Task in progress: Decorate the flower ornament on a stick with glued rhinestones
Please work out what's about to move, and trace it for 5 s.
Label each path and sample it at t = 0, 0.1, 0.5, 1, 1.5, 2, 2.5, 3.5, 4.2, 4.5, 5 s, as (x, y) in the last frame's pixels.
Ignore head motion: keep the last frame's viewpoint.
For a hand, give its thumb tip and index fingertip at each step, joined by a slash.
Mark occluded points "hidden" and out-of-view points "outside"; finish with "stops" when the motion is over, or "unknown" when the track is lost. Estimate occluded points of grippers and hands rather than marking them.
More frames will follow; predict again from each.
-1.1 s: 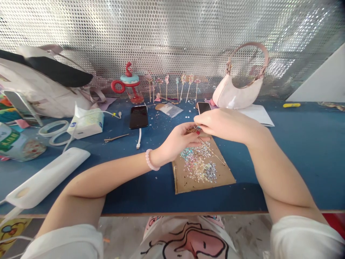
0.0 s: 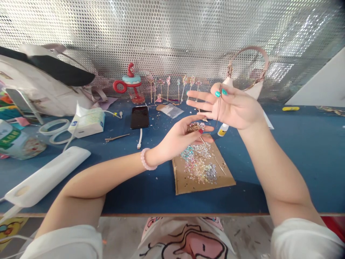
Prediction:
gold flower ornament on a stick: (197, 129) (198, 130) (200, 134) (179, 161) (183, 172) (184, 173) (184, 174) (183, 173) (180, 168) stops
metal tweezers: (219, 105) (218, 105) (223, 100) (214, 145) (220, 143) (219, 144) (210, 154) (207, 169) (206, 163) stops
left hand: (205, 131)/(207, 118) (206, 132)/(207, 119) (207, 136)/(208, 124) (184, 167)/(185, 160) (189, 180)/(190, 173) (190, 179)/(191, 174) (190, 180)/(191, 176) (190, 182)/(191, 178) (186, 175)/(188, 171) stops
right hand: (212, 93)/(212, 98) (211, 94)/(211, 98) (224, 91)/(222, 92) (210, 147)/(202, 141) (213, 147)/(208, 144) (211, 143)/(207, 146) (203, 158)/(201, 154) (199, 172)/(196, 175) (199, 169)/(199, 167) (201, 169)/(200, 169) (202, 167)/(201, 168)

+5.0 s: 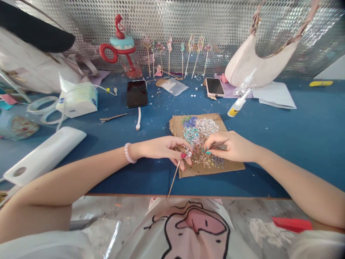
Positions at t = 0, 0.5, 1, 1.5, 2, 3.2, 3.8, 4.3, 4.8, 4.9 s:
left hand: (190, 159)/(193, 155) (191, 161)/(193, 157) (190, 160)/(193, 157) (190, 158)/(193, 154) (190, 158)/(193, 154) (191, 158)/(193, 154) (189, 158)/(191, 152) (190, 156)/(190, 148) stops
right hand: (209, 151)/(208, 151) (207, 153)/(206, 153) (204, 151)/(203, 152) (203, 152)/(202, 154) (204, 153)/(204, 154) (203, 154)/(202, 155) stops

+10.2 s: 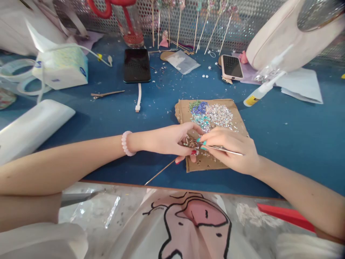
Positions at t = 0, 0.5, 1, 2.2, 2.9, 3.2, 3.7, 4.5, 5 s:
gold flower ornament on a stick: (191, 145) (190, 144) (191, 145) (187, 137) stops
metal tweezers: (220, 149) (223, 150) (222, 150) (232, 152) (230, 165) (230, 163) (229, 161) (228, 157) (228, 156)
left hand: (195, 153)/(207, 137) (195, 153)/(203, 141) (197, 152)/(203, 140) (196, 144)/(194, 136) (193, 144)/(194, 136) (192, 145)/(195, 137) stops
right hand: (206, 146)/(205, 150) (209, 146)/(206, 150) (207, 147)/(205, 150) (214, 155)/(214, 158) (220, 158)/(214, 168) (219, 159)/(212, 165) (217, 161)/(211, 164) (215, 159)/(211, 160) (214, 157)/(212, 160)

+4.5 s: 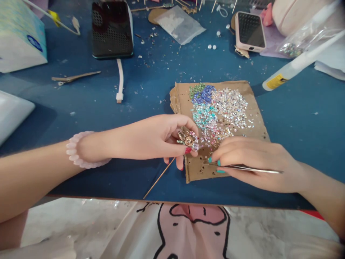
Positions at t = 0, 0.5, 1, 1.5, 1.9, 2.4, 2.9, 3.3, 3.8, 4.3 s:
gold flower ornament on a stick: (188, 138) (188, 139) (189, 140) (196, 153) (197, 156) stops
metal tweezers: (244, 168) (243, 167) (249, 167) (257, 169) (249, 170) (250, 172) stops
left hand: (191, 151)/(198, 141) (192, 152)/(199, 141) (196, 152)/(200, 141) (203, 168)/(207, 165) (199, 172)/(209, 168) (200, 172)/(208, 170) (201, 171)/(210, 169) (197, 171)/(206, 172) (196, 170)/(207, 172) (196, 171)/(204, 174)
right hand: (224, 168)/(219, 171) (223, 166)/(220, 170) (227, 165)/(223, 172) (224, 160)/(222, 168) (219, 159)/(215, 167) (218, 160)/(215, 168) (219, 161)/(215, 168) stops

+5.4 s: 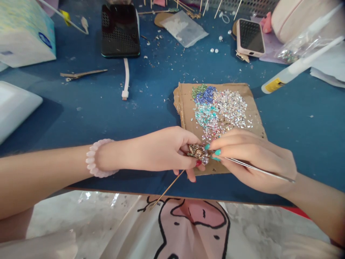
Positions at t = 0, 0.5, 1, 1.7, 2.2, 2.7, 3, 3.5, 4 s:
gold flower ornament on a stick: (198, 153) (199, 154) (199, 154) (199, 159) (200, 160) stops
metal tweezers: (250, 167) (245, 141) (242, 137) (241, 137) (245, 141) (260, 155) (263, 167) (262, 156) (257, 152)
left hand: (199, 166)/(207, 167) (198, 165)/(205, 169) (197, 165)/(204, 169) (196, 167)/(197, 175) (197, 170)/(205, 176) (198, 174)/(208, 180) (198, 174)/(210, 177) (198, 173)/(208, 160) (196, 173)/(210, 162)
right hand: (220, 156)/(217, 162) (218, 145)/(222, 147) (216, 143)/(221, 144) (218, 143)/(225, 144) (218, 147)/(226, 147) (223, 154)/(224, 157) (227, 161)/(221, 168) (226, 156)/(226, 159) (223, 155)/(222, 155)

